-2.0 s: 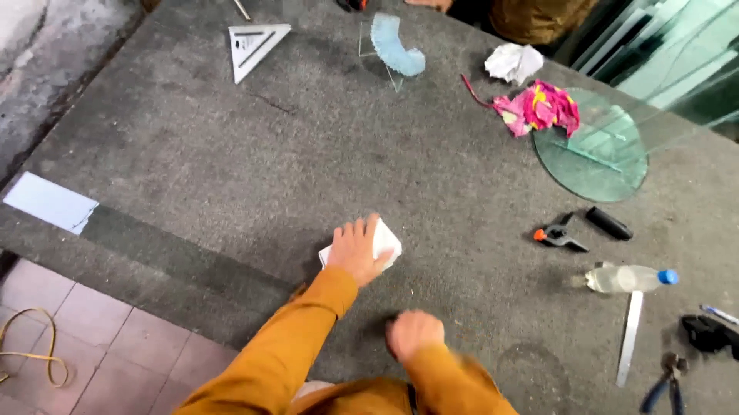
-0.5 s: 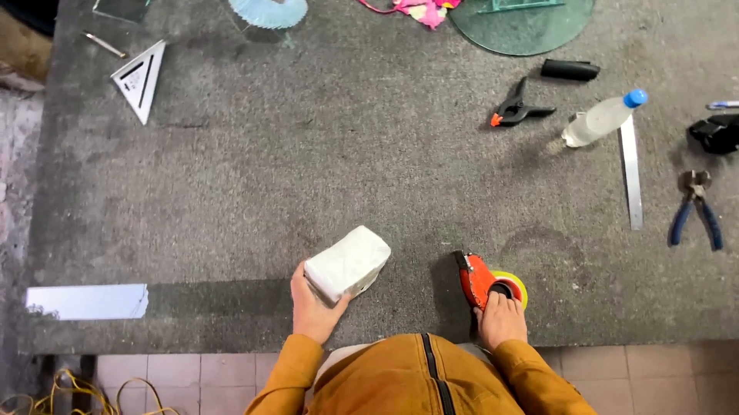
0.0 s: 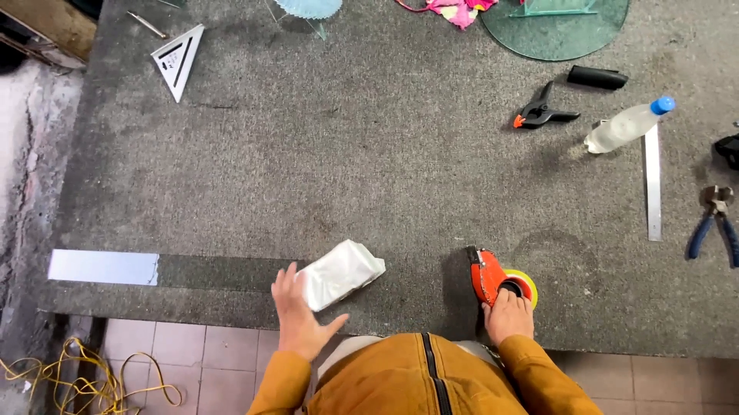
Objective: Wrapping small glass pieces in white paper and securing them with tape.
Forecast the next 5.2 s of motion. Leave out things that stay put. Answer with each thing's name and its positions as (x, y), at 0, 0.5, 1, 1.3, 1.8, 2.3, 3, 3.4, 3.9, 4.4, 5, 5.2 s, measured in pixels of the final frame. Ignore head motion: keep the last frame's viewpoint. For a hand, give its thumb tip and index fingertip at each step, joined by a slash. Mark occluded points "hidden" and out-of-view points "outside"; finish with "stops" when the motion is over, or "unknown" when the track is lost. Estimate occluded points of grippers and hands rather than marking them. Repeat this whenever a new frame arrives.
white paper-wrapped package: (341, 274) (354, 268) (410, 304) (408, 281) (417, 283) (417, 278) (418, 272) (419, 271) (404, 276) (400, 270) outside outside
left hand: (350, 316)/(304, 271) (360, 293)/(340, 243) (405, 329)/(379, 274) (389, 305)/(383, 261) (402, 278)/(399, 254) (415, 257)/(412, 257) (418, 261)/(416, 253) (419, 260)/(415, 254) (314, 276)/(319, 264) (337, 402)/(339, 393) outside outside
right hand: (485, 305)/(501, 296) (475, 302)/(492, 286) (426, 326)/(416, 296) (419, 311)/(434, 262) (433, 281)/(444, 245) (420, 254)/(423, 262) (423, 254)/(424, 257) (425, 253)/(426, 260) (410, 307)/(403, 246) (420, 292)/(410, 249) outside/(333, 414) outside

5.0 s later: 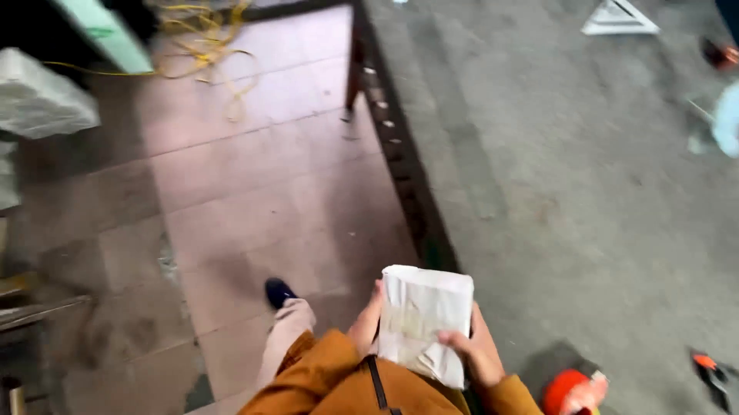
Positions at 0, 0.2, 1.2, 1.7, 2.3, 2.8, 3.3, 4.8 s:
white paper-wrapped package: (425, 323) (361, 304) (481, 343) (568, 317) (582, 325) (591, 320) stops
orange tape dispenser with yellow roll: (574, 393) (574, 393) (574, 393) (574, 393) (569, 390) (567, 401) (518, 389) outside
left hand: (376, 282)/(405, 278) (319, 294)/(310, 254) (475, 370)/(464, 292) (550, 334)/(557, 285) (546, 327)/(555, 319) (587, 321)/(593, 315) (576, 349)/(567, 351) (738, 385)/(713, 381)
right hand: (441, 333)/(448, 294) (384, 324)/(380, 282) (491, 378)/(498, 325) (565, 351)/(592, 309) (550, 375)/(570, 397) (547, 413)/outside outside/(533, 413) outside/(628, 403)

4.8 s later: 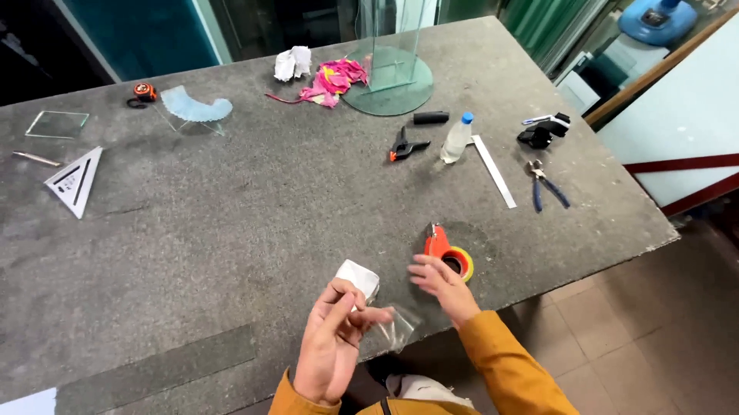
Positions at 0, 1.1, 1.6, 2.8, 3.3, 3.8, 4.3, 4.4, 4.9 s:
strip of clear tape: (390, 326) (362, 345) (349, 342) (331, 356) (330, 366) (350, 370) hidden hidden hidden
left hand: (353, 293)/(354, 306) (332, 311)/(326, 318) (306, 317)/(311, 319) (321, 321)/(315, 335) (326, 323)/(325, 333) (305, 331)/(319, 350) (291, 352)/(311, 383) (291, 353)/(311, 384) (266, 374)/outside
right hand: (427, 270)/(418, 261) (378, 340)/(374, 327) (391, 351)/(395, 363) (355, 377)/(360, 366) (357, 381)/(341, 331) (351, 376)/(331, 352) (352, 380)/(352, 380) (351, 380)/(348, 376) (350, 383)/(332, 368)

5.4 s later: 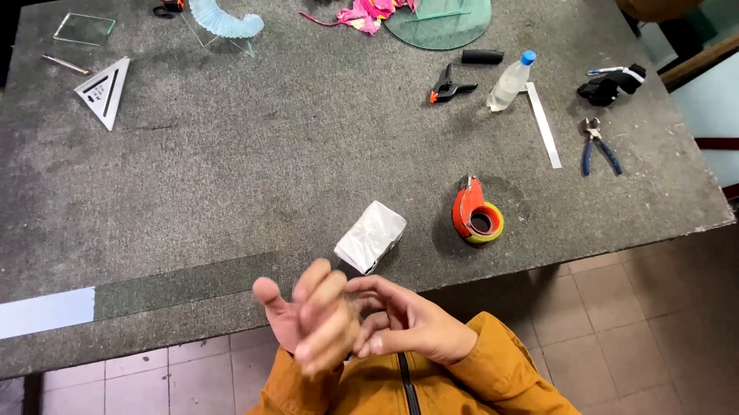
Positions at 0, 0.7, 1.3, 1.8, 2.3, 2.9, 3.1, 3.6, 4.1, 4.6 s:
strip of clear tape: hidden (354, 258) (359, 264) (368, 251) (369, 272) (350, 282) (354, 284) (365, 282) (360, 282) (366, 270)
left hand: (263, 281)/(298, 301) (281, 265)/(319, 236) (272, 268)/(325, 236) (289, 270)/(338, 235) (265, 267)/(317, 232) (252, 269)/(303, 238) (271, 266)/(319, 248) (305, 253)/(323, 249) (327, 247)/(333, 254) (328, 235)/(331, 237)
right hand: (368, 346)/(344, 294) (387, 263)/(362, 277) (354, 318)/(359, 250) (389, 270)/(394, 234) (425, 286)/(410, 238) (404, 254)/(341, 292) (412, 268)/(364, 277) (394, 292)/(403, 299) (397, 296)/(399, 300) (387, 284)/(389, 275)

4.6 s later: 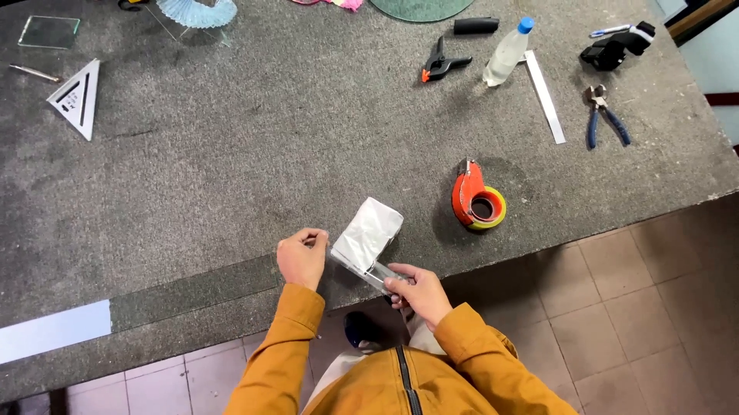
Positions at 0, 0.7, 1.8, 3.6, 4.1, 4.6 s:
strip of clear tape: (364, 270) (369, 273) (381, 278) hidden hidden hidden
left hand: (321, 236)/(325, 238) (331, 241)/(326, 241) (370, 270)/(363, 264) (353, 241)/(355, 242) unknown
right hand: (386, 283)/(388, 272) (392, 284)/(392, 285) (396, 285)/(396, 288) unknown

